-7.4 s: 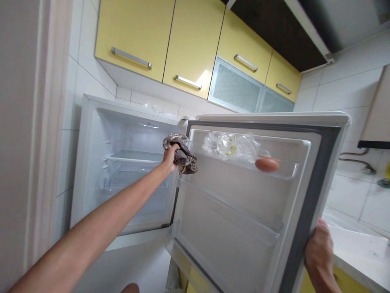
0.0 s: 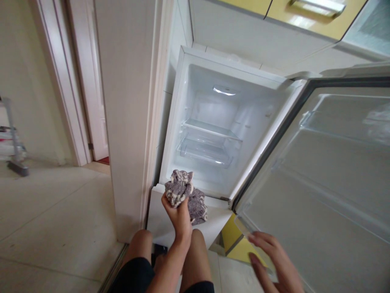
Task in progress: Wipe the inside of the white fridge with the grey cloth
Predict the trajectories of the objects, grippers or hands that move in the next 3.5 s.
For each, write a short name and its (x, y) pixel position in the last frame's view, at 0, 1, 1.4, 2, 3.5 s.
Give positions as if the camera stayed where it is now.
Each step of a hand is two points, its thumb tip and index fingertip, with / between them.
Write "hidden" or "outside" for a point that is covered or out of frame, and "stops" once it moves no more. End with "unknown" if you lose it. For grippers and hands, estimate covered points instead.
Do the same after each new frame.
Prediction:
grey patterned cloth: (185, 196) (191, 184) (184, 173) (177, 181) (180, 174)
left hand: (186, 194)/(171, 191) (188, 178)/(186, 175) (179, 165)/(176, 165) (176, 176)/(171, 173) (179, 182)/(178, 173)

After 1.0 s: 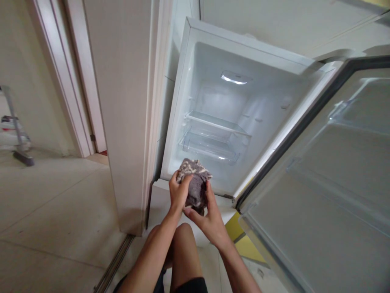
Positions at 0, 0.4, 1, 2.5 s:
grey patterned cloth: (194, 183) (187, 171) (179, 179) (182, 171)
left hand: (192, 176)/(189, 173) (182, 162)/(178, 161) (178, 174)/(173, 170) (181, 180)/(181, 170)
right hand: (187, 211)/(206, 182) (161, 247)/(181, 194) (187, 201)/(189, 185) (183, 178)/(191, 173)

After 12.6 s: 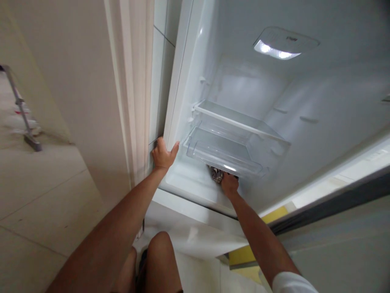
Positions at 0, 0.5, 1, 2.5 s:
grey patterned cloth: (218, 173) (208, 170) (199, 167) (190, 217)
left hand: (176, 144)/(164, 141) (177, 143)/(165, 141) (177, 144)/(165, 141) (161, 225)/(168, 228)

